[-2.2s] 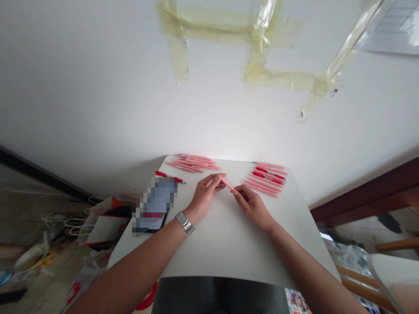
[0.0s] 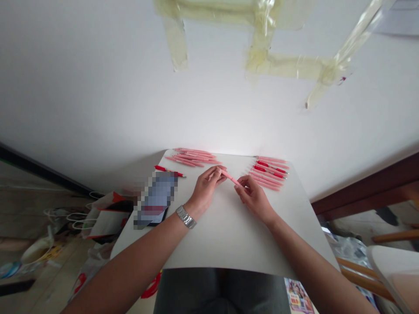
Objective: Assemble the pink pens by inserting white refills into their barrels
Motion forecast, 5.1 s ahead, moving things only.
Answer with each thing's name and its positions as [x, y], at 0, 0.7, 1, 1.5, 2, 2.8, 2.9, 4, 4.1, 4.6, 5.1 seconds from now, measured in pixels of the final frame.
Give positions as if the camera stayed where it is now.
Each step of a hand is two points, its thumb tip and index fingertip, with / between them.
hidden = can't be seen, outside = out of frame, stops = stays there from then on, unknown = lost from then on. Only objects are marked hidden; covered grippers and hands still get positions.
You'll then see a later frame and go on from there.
pink pen barrel: [237, 183] [237, 182] [237, 183] [237, 184] [238, 181] [239, 182] [238, 182] [240, 180] [240, 180] [244, 178] [245, 177]
pink pen grip tip: [227, 174] [228, 174] [227, 175] [228, 175] [228, 174] [220, 169] [219, 169] [214, 166] [213, 166] hidden hidden
white pen refill: hidden hidden hidden hidden hidden [230, 175] [230, 175] [231, 174] [231, 174] [237, 168] [238, 167]
left hand: [221, 170]/[226, 171] [222, 170]/[225, 170] [225, 172]/[226, 169] [225, 172]/[227, 169] [223, 170]/[226, 168] [217, 167]/[219, 166] [217, 166]/[219, 167] [211, 164]/[213, 166] [211, 163]/[213, 166] [214, 164]/[215, 171] [217, 173]/[214, 167]
right hand: [236, 186]/[238, 185] [238, 184]/[241, 186] [237, 186]/[240, 186] [239, 183]/[235, 189] [239, 183]/[239, 186] [239, 183]/[240, 186] [240, 183]/[240, 186] [241, 183]/[243, 186] [241, 183]/[242, 185] [246, 179]/[246, 183] [247, 177]/[247, 182]

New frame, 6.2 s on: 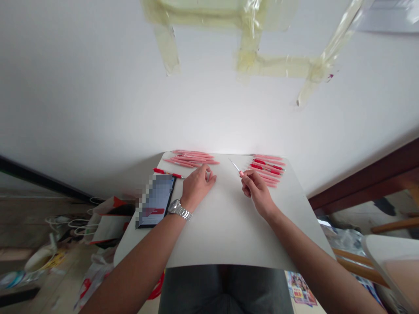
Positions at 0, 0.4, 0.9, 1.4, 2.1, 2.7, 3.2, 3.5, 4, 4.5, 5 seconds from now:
pink pen barrel: [242, 174] [241, 176] [236, 180] [235, 181] [235, 181] [240, 177] stops
white pen refill: [234, 165] [234, 167] [228, 172] [227, 173] [226, 173] [234, 169] stops
left hand: [214, 177]/[211, 173] [217, 169]/[216, 167] [219, 169]/[219, 167] [219, 170]/[219, 167] [216, 167]/[216, 165] [218, 170]/[218, 167] [220, 176]/[220, 173] [219, 178]/[221, 175] stops
right hand: [243, 175]/[244, 180] [242, 177]/[243, 181] [238, 180]/[238, 185] [235, 182]/[237, 186] [235, 182]/[237, 186] [241, 178]/[242, 182] stops

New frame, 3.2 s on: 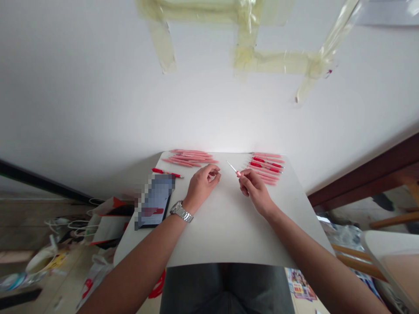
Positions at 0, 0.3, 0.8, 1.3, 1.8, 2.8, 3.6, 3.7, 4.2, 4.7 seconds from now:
white pen refill: [232, 167] [233, 167] [232, 168] [232, 168] [232, 169] [229, 171] [225, 174] [224, 172] [213, 167] [209, 172]
small metal spring: [219, 170] hidden hidden hidden hidden hidden hidden hidden [219, 179] [219, 179]
left hand: [219, 175]/[219, 172] [218, 177]/[220, 174] [219, 178]/[219, 175] [218, 180]/[220, 176] [218, 180]/[221, 176] [223, 171]/[223, 169] [226, 173]/[226, 174] [224, 172]/[225, 171] [207, 161]/[210, 161] [211, 163]/[206, 162]
right hand: [241, 176]/[241, 180] [241, 176]/[241, 179] [240, 176]/[241, 181] [240, 176]/[241, 181] [240, 176]/[240, 181] [236, 179]/[238, 182] [234, 182]/[235, 184] [234, 182]/[235, 184] [238, 178]/[239, 181] [239, 178]/[239, 181]

